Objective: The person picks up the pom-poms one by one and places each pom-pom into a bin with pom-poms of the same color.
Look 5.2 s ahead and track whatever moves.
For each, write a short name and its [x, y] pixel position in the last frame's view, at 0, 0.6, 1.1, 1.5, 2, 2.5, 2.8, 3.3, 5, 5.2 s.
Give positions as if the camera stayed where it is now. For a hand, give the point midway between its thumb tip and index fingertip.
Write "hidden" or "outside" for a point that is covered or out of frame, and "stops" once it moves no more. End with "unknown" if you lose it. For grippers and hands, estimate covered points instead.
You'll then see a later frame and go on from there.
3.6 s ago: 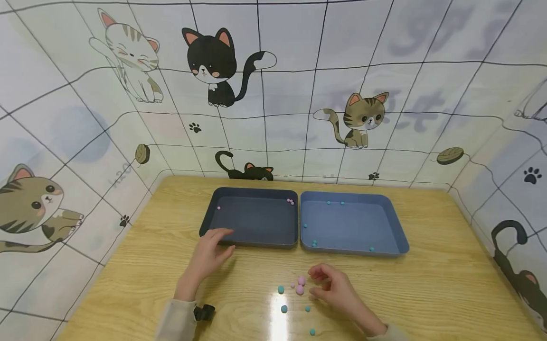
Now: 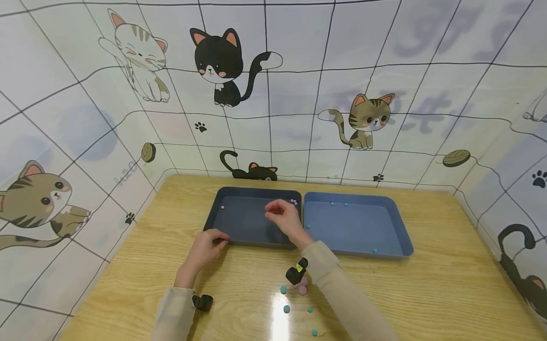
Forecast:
medium pink pom-pom: [267, 215] [252, 229] stops
right hand: [269, 212] [273, 208] [279, 213] [287, 226] [296, 243] [302, 259] [304, 266] [305, 276] stops

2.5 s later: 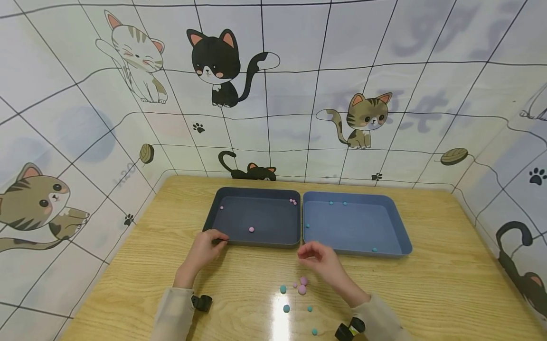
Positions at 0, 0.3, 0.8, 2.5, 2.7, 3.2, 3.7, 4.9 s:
large pink pom-pom: [303, 281] [303, 281] [303, 281] [306, 275] [306, 274] [305, 273] [294, 257] [277, 226]
right hand: [301, 258] [303, 266] [304, 275] [306, 273] [306, 274] [303, 271] [294, 256] [278, 223]

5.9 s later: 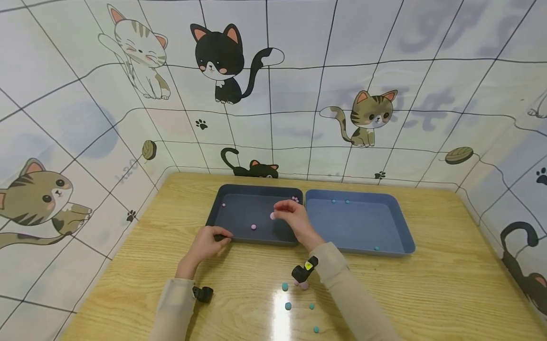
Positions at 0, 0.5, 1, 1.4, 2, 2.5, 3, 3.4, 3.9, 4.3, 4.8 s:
large pink pom-pom: [273, 216] [248, 227] stops
large pink pom-pom: [304, 285] [304, 285] [304, 285] [304, 285] [304, 285] [304, 285] [303, 284] [304, 284] [304, 278] [302, 262] [297, 249]
right hand: [277, 210] [280, 210] [287, 219] [293, 233] [301, 260] [303, 275] [303, 280] [303, 281] [304, 274] [302, 259] [296, 245]

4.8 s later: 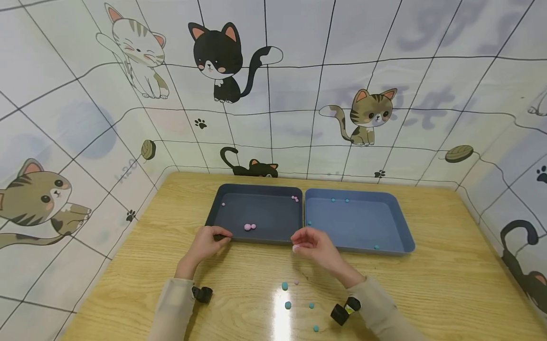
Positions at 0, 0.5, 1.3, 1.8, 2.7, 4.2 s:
large pink pom-pom: [297, 248] [288, 233] [278, 221] [274, 218] [245, 232] [245, 232]
right hand: [296, 245] [289, 229] [279, 216] [276, 214] [282, 222] [293, 276]

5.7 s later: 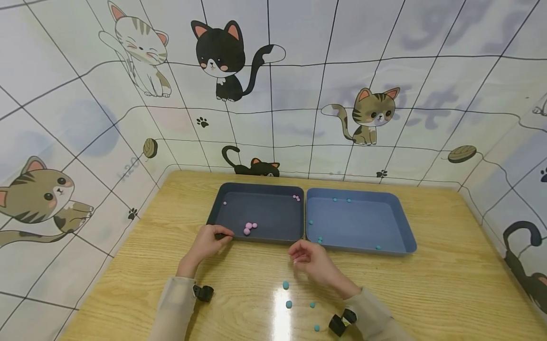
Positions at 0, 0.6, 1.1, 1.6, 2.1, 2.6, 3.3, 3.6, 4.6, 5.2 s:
tiny pink pom-pom: [293, 262] [284, 243] [277, 229] [271, 224] [273, 231] [274, 238] stops
right hand: [295, 260] [287, 239] [279, 227] [274, 222] [274, 220] [284, 220] [309, 225] [320, 229] [357, 239] [375, 242]

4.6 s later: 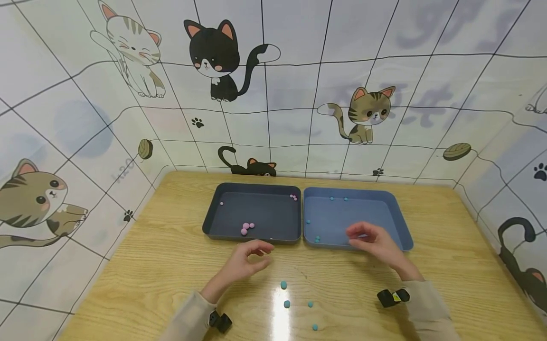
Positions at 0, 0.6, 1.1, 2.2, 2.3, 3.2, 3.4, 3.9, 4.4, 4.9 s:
large teal pom-pom: [284, 285] [284, 285] [284, 285] [283, 283] [283, 283] [301, 265] [305, 260] [315, 241] [322, 227] [333, 215]
left hand: [275, 256] [290, 271] [295, 280] [292, 284] [291, 284] [307, 264] [310, 259] [321, 241] [328, 226] [340, 214]
right hand: [353, 238] [371, 240] [374, 246] stops

